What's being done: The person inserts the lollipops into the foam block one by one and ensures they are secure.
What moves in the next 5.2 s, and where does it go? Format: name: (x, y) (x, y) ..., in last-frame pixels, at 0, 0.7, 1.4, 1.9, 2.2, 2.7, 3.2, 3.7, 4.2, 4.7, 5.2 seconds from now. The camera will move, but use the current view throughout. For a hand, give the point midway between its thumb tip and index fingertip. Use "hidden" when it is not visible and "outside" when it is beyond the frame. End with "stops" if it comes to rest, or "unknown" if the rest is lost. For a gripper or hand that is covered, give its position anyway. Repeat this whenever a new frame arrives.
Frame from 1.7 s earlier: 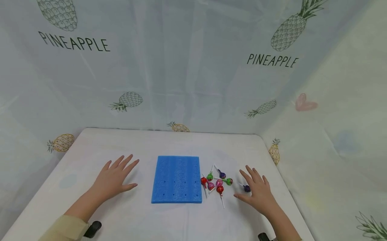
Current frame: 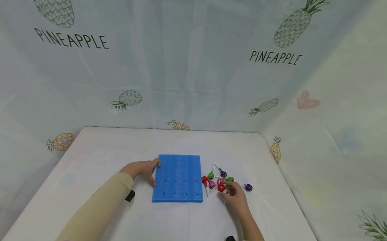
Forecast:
red lollipop: (221, 189) (221, 189) (221, 189) (222, 188) (220, 186) (207, 183) (196, 181) (188, 175) (181, 170) (178, 167) (175, 168)
right hand: (222, 190) (222, 191) (223, 191) (223, 190) (221, 187) (208, 185) (197, 183) (187, 177) (180, 171) (176, 169) (173, 170)

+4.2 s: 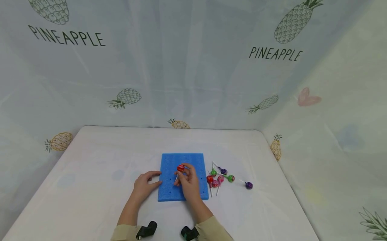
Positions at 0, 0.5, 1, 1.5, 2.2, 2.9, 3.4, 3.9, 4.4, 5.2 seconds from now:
red lollipop: (181, 169) (177, 166) (175, 167) (173, 168) (172, 170) (171, 170) (171, 171) stops
right hand: (179, 170) (175, 168) (173, 169) (172, 170) (171, 172) (170, 172) (169, 174) (168, 174) (174, 174) (205, 183)

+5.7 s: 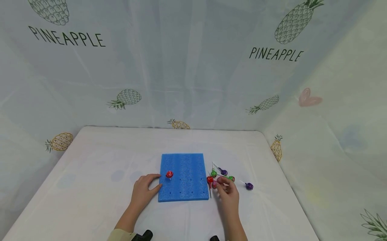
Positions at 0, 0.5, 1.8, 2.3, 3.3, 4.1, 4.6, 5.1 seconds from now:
green and red lollipop: (231, 179) (231, 179) (231, 179) (228, 178) (204, 176) (193, 175) (190, 175) (186, 174)
right hand: (220, 183) (233, 183) (234, 182) (232, 179) (205, 178) (194, 178) (190, 177) (185, 176)

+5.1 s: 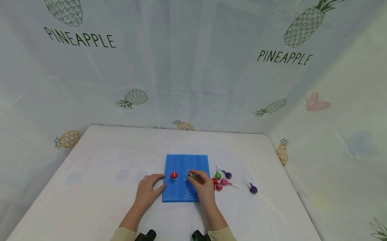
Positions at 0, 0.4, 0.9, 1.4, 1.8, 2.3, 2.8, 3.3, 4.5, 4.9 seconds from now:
right hand: (190, 176) (187, 177) (185, 176) (185, 176) (185, 176) (185, 176) (195, 176) (220, 174) (227, 185) (226, 186)

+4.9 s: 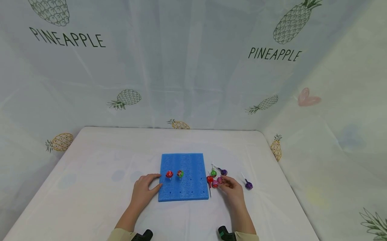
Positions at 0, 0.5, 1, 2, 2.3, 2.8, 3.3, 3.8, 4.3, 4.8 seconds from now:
pink lollipop: (220, 180) (220, 181) (220, 183) (223, 180) (226, 178) (225, 179) (214, 178) (206, 175) (201, 172) (198, 171)
right hand: (222, 183) (221, 184) (221, 186) (223, 182) (226, 181) (227, 180) (216, 180) (207, 177) (202, 174) (200, 174)

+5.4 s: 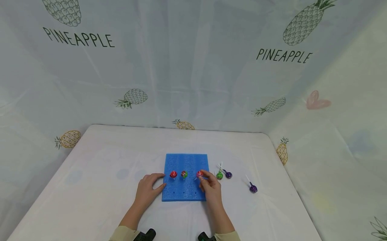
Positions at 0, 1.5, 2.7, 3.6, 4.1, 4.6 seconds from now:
right hand: (201, 176) (197, 175) (196, 176) (199, 176) (220, 180) (232, 180)

